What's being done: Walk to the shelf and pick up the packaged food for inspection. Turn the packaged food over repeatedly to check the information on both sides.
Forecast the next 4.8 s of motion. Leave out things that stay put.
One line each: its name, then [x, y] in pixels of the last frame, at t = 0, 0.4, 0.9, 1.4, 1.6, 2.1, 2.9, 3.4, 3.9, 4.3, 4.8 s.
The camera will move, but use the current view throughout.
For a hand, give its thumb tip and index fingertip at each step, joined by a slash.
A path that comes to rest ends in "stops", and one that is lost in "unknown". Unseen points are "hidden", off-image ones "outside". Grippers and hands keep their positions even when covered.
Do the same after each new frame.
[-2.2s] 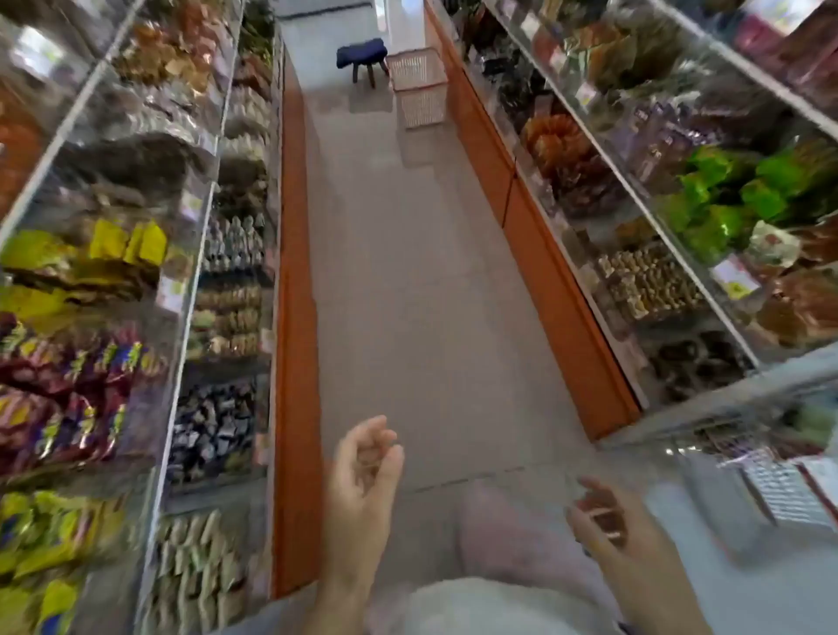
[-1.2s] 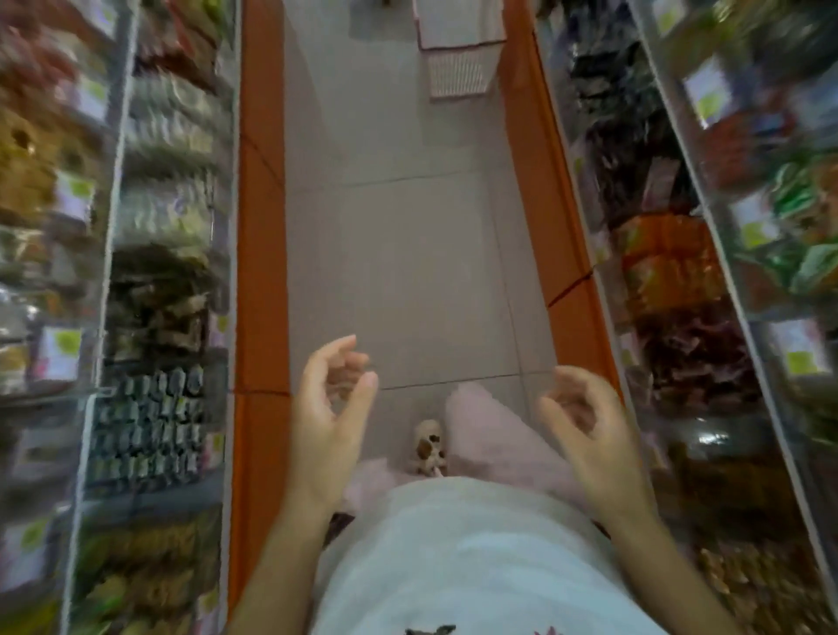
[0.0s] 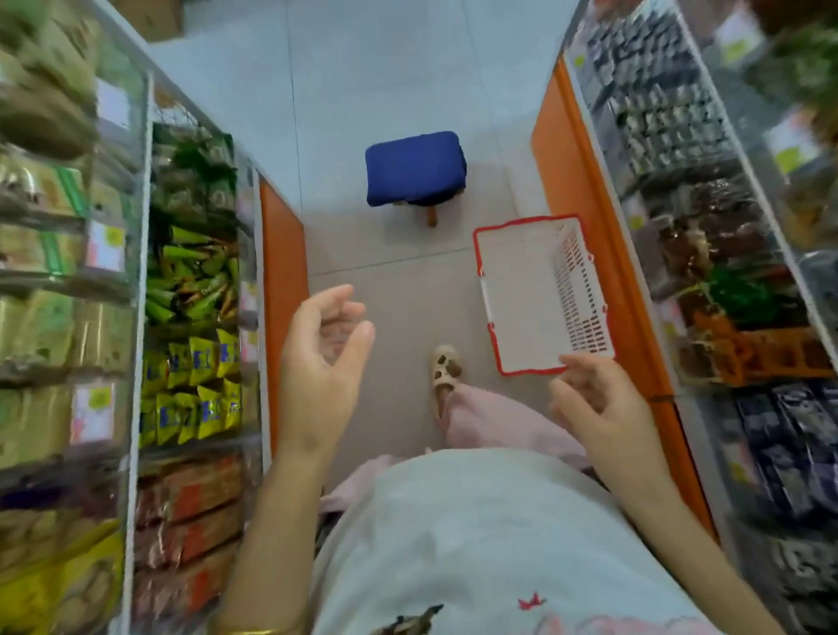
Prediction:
small cartoon-printed snack packet: hidden hidden hidden hidden hidden [590, 32] [592, 25] [601, 14] [595, 3] [602, 23] [595, 24]
left hand: [363, 324]/[354, 289] [338, 52]/[334, 11] outside outside outside [590, 33]/[612, 10] [607, 3]/outside [590, 9]/[603, 15] outside [597, 6]/[599, 9] [588, 17]/[601, 11]
right hand: [552, 382]/[556, 357] [475, 19]/[482, 1] outside outside outside/[609, 2] [601, 33]/[607, 31] [603, 17]/[604, 21] [617, 25]/[613, 24] [598, 27]/[602, 22] [607, 44]/[617, 33] [600, 28]/[604, 35]

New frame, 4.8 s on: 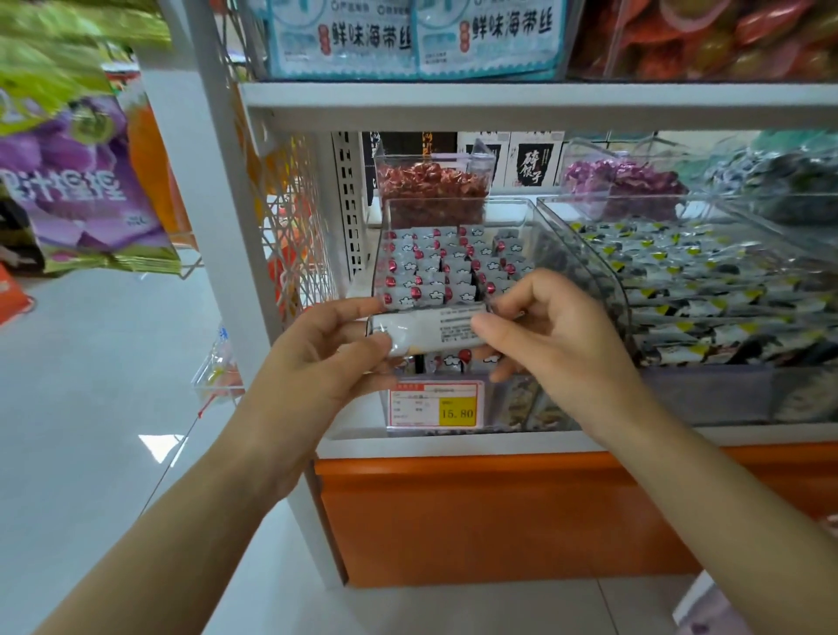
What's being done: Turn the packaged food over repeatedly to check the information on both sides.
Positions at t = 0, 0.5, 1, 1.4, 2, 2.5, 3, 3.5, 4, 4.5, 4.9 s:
small cartoon-printed snack packet: [429, 329] [447, 340] [432, 357] [440, 340] [432, 324] [448, 318] [396, 338] [400, 361] stops
small cartoon-printed snack packet: hidden hidden hidden hidden hidden hidden hidden [395, 336] [449, 283] [458, 282] [454, 294]
left hand: [391, 339]/[391, 306] [430, 356]/[429, 317] [408, 338]/[396, 363] [427, 351]/[416, 323] [387, 314]/[410, 304] [365, 282]/[386, 278] [362, 299]/[380, 268] [350, 304]/[375, 268] [388, 291]/[386, 261] [394, 274]/[414, 271] [403, 301]/[406, 261]
right hand: [472, 316]/[488, 316] [475, 295]/[484, 324] [456, 309]/[454, 330] [476, 299]/[470, 323] [492, 297]/[468, 316] [477, 281]/[470, 280] [378, 335]/[393, 325] [378, 329]/[392, 325] [515, 242]/[500, 251] [524, 299]/[511, 274] [522, 274]/[519, 289]

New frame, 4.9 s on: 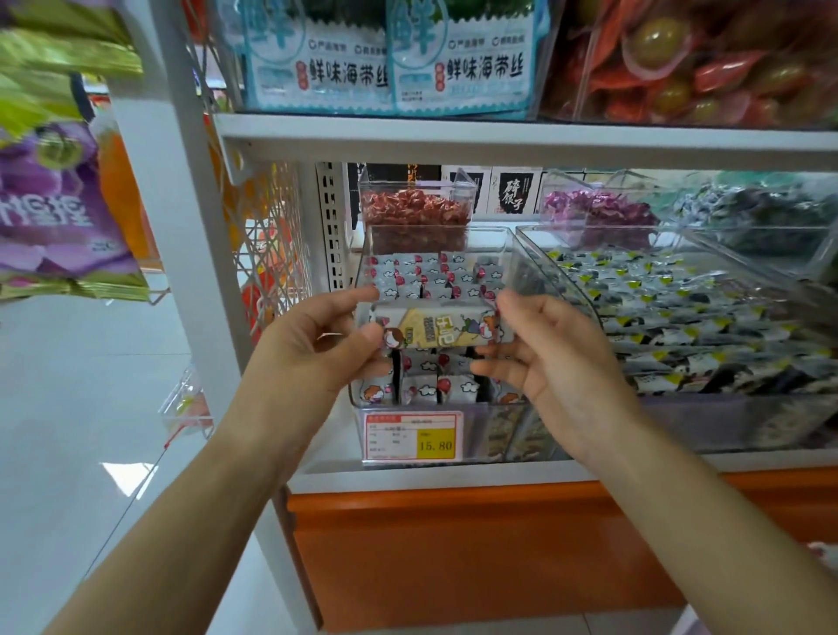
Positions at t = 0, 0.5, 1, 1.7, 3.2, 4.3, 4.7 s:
small cartoon-printed snack packet: [432, 323] [436, 341] [433, 361] [433, 335] [378, 366] hidden hidden
left hand: [379, 331]/[384, 290] [413, 339]/[409, 301] [406, 333]/[408, 351] [410, 348]/[411, 321] [336, 350]/[359, 315] [393, 321]/[403, 295] [366, 306]/[383, 318]
right hand: [499, 305]/[497, 319] [469, 318]/[462, 311] [462, 319]/[453, 328] [480, 316]/[461, 306] [388, 334]/[365, 342] [520, 287]/[513, 293] [512, 335]/[499, 304]

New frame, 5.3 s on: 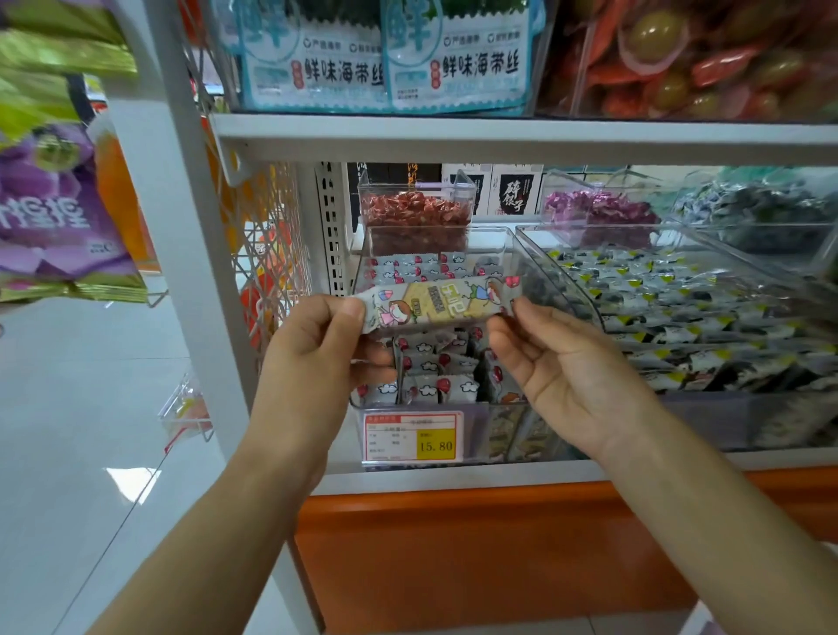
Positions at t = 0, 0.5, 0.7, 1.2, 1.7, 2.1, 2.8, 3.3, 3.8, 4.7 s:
small cartoon-printed snack packet: [436, 302] [441, 306] [448, 304] [443, 315] [445, 332] [442, 351] [430, 339] [422, 300] [415, 303] [382, 343]
left hand: [353, 297]/[374, 323] [368, 306]/[378, 333] [382, 321]/[382, 330] [385, 310]/[394, 299] [412, 347]/[410, 295] [416, 325]/[422, 329] [423, 340]/[426, 310] [394, 297]/[384, 265] [369, 358]/[368, 353] [326, 338]/[343, 289]
right hand: [514, 308]/[500, 306] [513, 307]/[513, 306] [514, 309]/[520, 303] [500, 327]/[506, 317] [488, 303]/[476, 309] [472, 302]/[463, 318] [483, 311]/[476, 329] [469, 303]/[464, 273] [407, 289]/[418, 274] [364, 325]/[367, 321]

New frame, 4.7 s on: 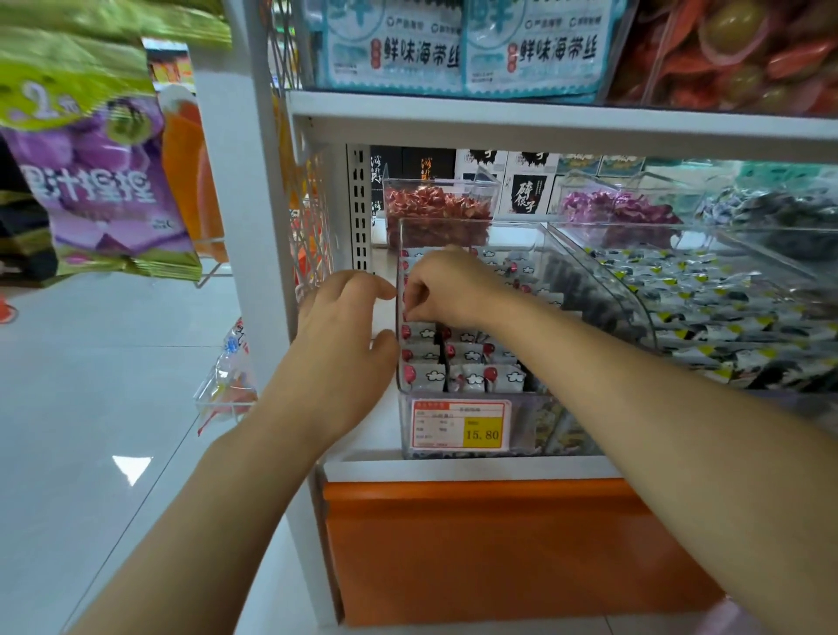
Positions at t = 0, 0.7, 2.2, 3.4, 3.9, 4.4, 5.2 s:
small cartoon-printed snack packet: hidden [488, 310] [486, 296] [494, 320] [488, 340] [478, 338] [472, 299]
left hand: [375, 323]/[392, 274] [423, 296]/[422, 275] [417, 321]/[434, 299] [456, 339]/[469, 279] [464, 320]/[447, 329] [456, 309]/[452, 326] [433, 284]/[452, 272]
right hand: [401, 314]/[405, 310] [550, 275]/[544, 283] [554, 312]/[554, 294] [541, 291]/[538, 308] [523, 298]/[515, 313] [521, 302]/[512, 310] [531, 295]/[513, 277]

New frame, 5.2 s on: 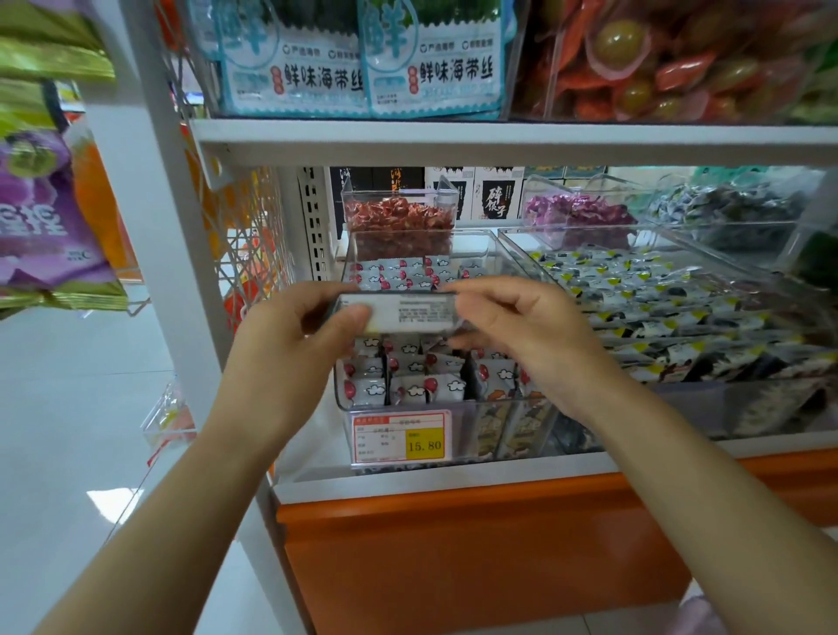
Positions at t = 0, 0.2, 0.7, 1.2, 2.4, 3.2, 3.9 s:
small cartoon-printed snack packet: [399, 313] [407, 287] [413, 289] [374, 281] hidden hidden hidden
small cartoon-printed snack packet: hidden hidden hidden hidden [387, 271] [414, 318] [426, 309]
left hand: [362, 300]/[378, 288] [356, 271]/[366, 259] [362, 340]/[362, 323] [359, 350]/[357, 332] [347, 317]/[326, 270] [321, 291]/[340, 332] [359, 330]/[371, 320]
right hand: [454, 306]/[440, 289] [444, 290]/[448, 252] [422, 266]/[445, 255] [351, 269]/[379, 252] [417, 227]/[412, 230] [474, 328]/[472, 322] [498, 314]/[493, 283]

